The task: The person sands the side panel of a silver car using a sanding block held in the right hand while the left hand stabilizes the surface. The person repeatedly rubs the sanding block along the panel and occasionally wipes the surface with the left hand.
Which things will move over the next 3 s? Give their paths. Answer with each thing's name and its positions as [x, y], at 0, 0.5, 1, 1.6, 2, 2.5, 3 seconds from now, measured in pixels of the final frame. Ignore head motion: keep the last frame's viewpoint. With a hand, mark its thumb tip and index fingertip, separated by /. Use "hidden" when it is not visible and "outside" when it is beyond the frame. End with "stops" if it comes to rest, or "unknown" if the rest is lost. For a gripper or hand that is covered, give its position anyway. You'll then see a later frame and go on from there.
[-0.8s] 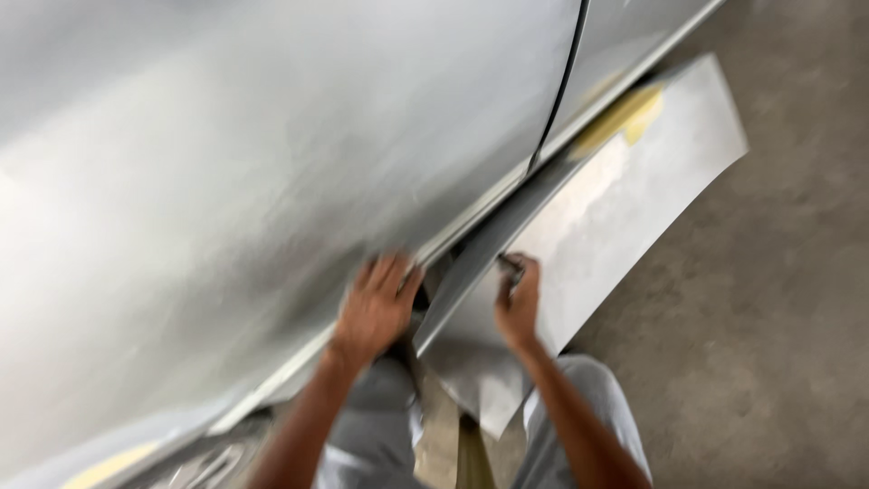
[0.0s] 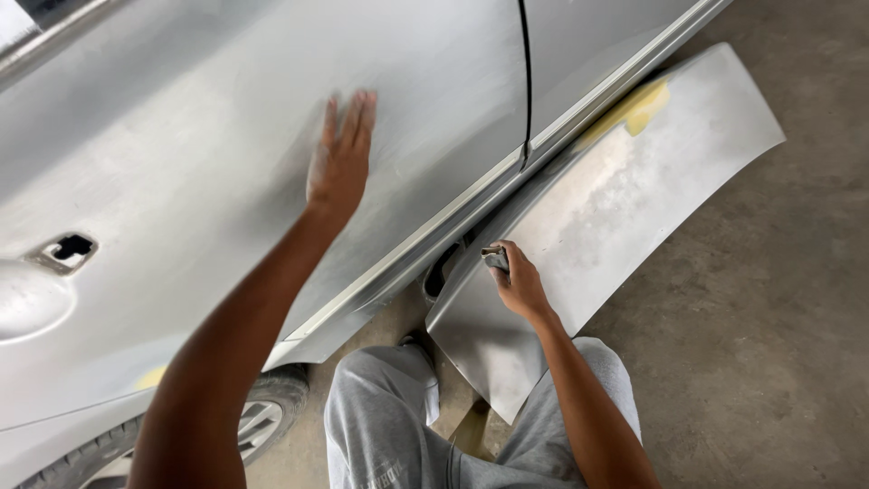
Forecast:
sanding block wrapped in gray sandpaper: [497, 259] [506, 257] [505, 251] [508, 261] [435, 157] [391, 129] [416, 144]
left hand: [340, 167]/[359, 126] [495, 253]/[495, 236] [499, 252]/[497, 236] [510, 255]/[493, 244] [435, 170]/[433, 157] [376, 157]/[389, 139] [402, 164]/[422, 142]
right hand: [489, 265]/[494, 236] [508, 250]/[505, 224] [518, 247]/[507, 232] [509, 252]/[494, 237] [479, 297]/[479, 288] [483, 312]/[482, 298] [481, 326]/[480, 309]

